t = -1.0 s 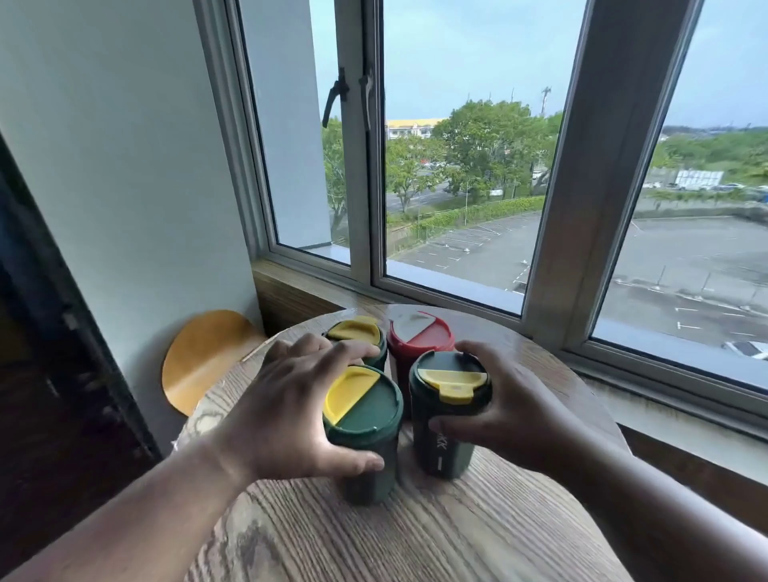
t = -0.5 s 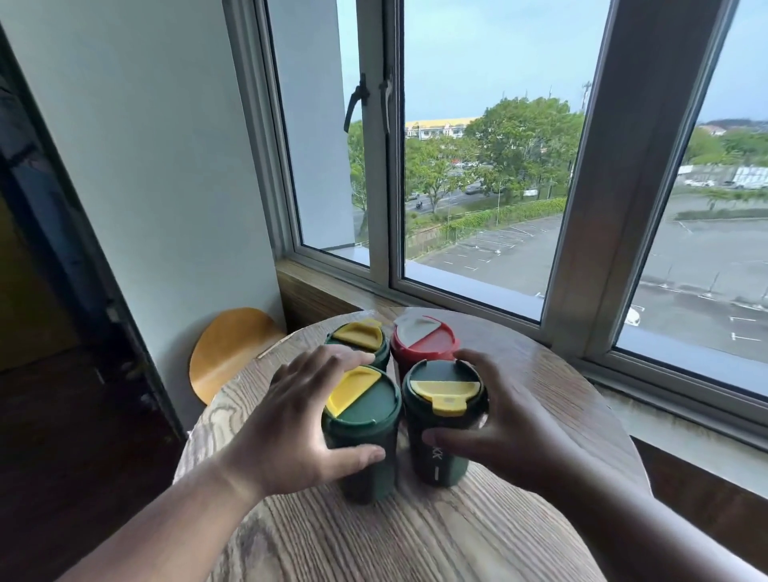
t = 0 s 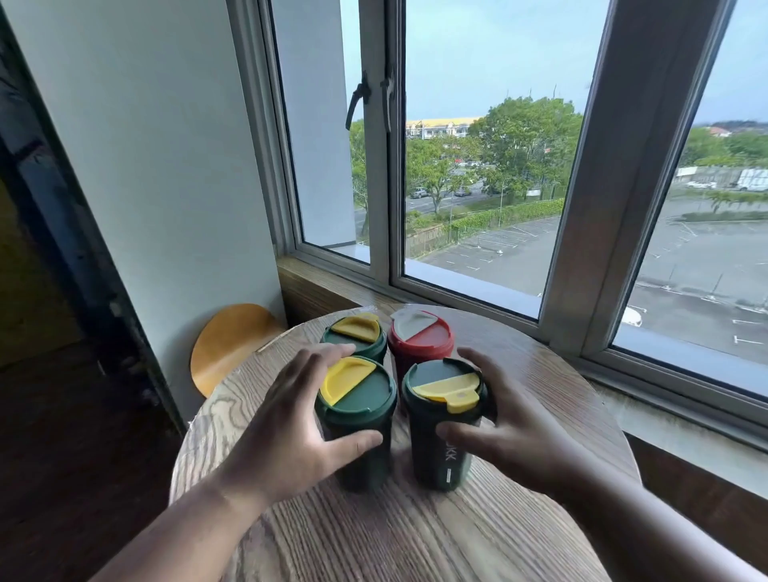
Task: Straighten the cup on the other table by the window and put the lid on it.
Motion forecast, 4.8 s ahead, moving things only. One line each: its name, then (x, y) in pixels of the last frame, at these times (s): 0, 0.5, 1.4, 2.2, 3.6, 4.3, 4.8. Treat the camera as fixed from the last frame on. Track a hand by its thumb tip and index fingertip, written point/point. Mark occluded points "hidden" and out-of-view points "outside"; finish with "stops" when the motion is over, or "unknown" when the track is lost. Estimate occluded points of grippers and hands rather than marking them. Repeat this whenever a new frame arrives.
left hand: (379, 440)/(358, 351) (377, 438)/(352, 351) (393, 432)/(347, 356) (386, 439)/(342, 353) (374, 462)/(377, 358) (371, 468)/(375, 354) (352, 346)/(359, 312)
right hand: (435, 439)/(449, 351) (436, 431)/(454, 360) (439, 436)/(448, 364) (445, 438)/(457, 352) (424, 426)/(446, 344) (429, 431)/(442, 346) (442, 320)/(448, 306)

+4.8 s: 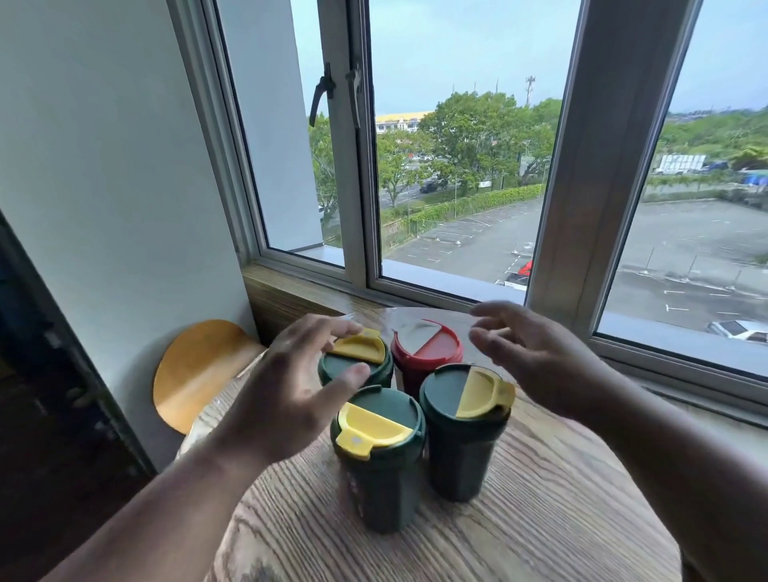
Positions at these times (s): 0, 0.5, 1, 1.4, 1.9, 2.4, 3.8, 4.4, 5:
green cup with yellow lid flap: (464, 430) (464, 430) (464, 430) (464, 430) (464, 430) (464, 430) (461, 432) (459, 430) (409, 424)
green cup with yellow lid flap: (356, 372) (352, 376) (354, 378) (355, 377) (353, 377) (353, 375) (356, 372) (343, 390) (318, 393)
left hand: (367, 374)/(367, 333) (371, 346)/(360, 330) (368, 343)/(343, 339) (367, 346)/(347, 340) (366, 346)/(357, 349) (364, 348)/(352, 349) (398, 479)/(381, 402) (342, 405)/(354, 332) (336, 356)/(363, 320)
right hand: (461, 334)/(459, 315) (410, 344)/(406, 314) (402, 336)/(412, 316) (401, 337)/(415, 318) (400, 336)/(419, 317) (398, 336)/(429, 325) (465, 464)/(465, 361) (441, 431)/(468, 355) (351, 443)/(404, 386)

